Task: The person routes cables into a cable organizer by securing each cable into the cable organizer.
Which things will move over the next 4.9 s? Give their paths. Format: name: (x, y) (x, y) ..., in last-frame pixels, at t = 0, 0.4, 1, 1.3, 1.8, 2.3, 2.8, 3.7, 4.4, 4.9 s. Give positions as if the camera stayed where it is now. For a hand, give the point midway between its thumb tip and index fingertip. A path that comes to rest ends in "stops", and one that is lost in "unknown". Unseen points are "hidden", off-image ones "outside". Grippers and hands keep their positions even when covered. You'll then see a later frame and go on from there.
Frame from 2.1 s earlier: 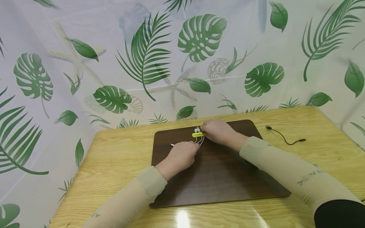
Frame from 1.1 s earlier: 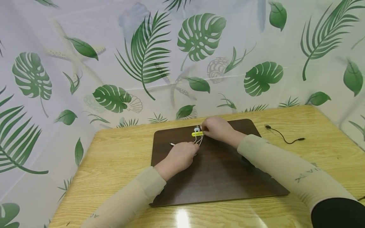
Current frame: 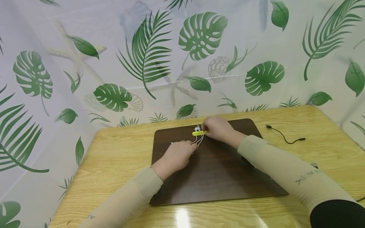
left hand: (196, 149) (193, 150) (194, 150) (199, 149) (205, 150) (212, 151) (218, 152) (228, 156) (239, 160) (246, 163)
right hand: (210, 131) (210, 132) (213, 135) (214, 137) (220, 142) (229, 146) (237, 149) (250, 156) (269, 162) (283, 164)

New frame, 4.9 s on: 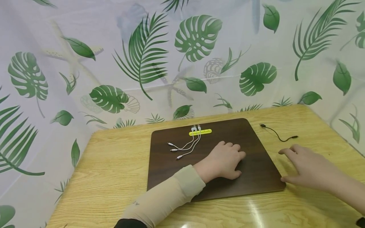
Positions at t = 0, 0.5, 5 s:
black cable: hidden (310, 176) (318, 189)
left hand: (242, 161) (249, 163) (302, 180)
right hand: (278, 162) (295, 163) unknown

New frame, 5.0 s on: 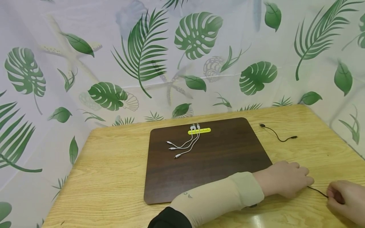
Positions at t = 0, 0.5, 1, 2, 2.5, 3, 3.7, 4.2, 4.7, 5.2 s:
black cable: (317, 190) (314, 189) (313, 187) (308, 179) (303, 175) (293, 170) (281, 165) (271, 160) (264, 157) (258, 155)
left hand: (301, 181) (300, 180) (298, 177) (293, 169) (284, 166) (275, 159) (264, 152) (256, 149) (251, 145) (246, 144)

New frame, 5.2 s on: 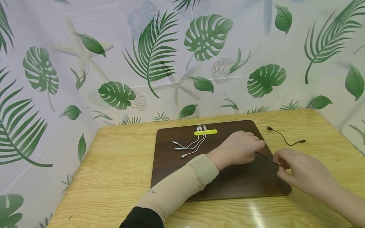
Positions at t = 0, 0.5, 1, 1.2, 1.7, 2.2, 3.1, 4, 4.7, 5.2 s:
black cable: (265, 158) (258, 157) (253, 155) (250, 155) (242, 151) (235, 149) (226, 146) (215, 141) (215, 136) (215, 136)
left hand: (253, 146) (247, 144) (241, 143) (239, 143) (232, 141) (227, 138) (219, 134) (212, 129) (213, 127) (213, 124)
right hand: (275, 162) (268, 160) (261, 158) (258, 158) (251, 155) (245, 152) (236, 149) (227, 144) (226, 140) (225, 139)

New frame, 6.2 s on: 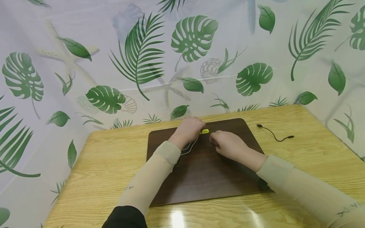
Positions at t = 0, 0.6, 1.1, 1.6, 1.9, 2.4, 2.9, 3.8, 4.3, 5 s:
black cable: (207, 138) (207, 139) (207, 140) (206, 140) (206, 139) (205, 140) (205, 140) (206, 141) (207, 143) (209, 148)

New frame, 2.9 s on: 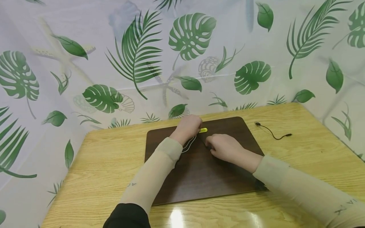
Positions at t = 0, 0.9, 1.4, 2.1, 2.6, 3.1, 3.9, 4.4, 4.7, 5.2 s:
black cable: (203, 139) (204, 140) (205, 142) (208, 147) (200, 136) stops
left hand: (202, 128) (203, 128) (204, 127) (209, 128) (216, 133) (224, 134) (232, 136) (236, 138) (240, 138) (243, 138)
right hand: (214, 145) (214, 147) (214, 146) (223, 143) (228, 142) (234, 143) (244, 142) (251, 141) (255, 140) (264, 139)

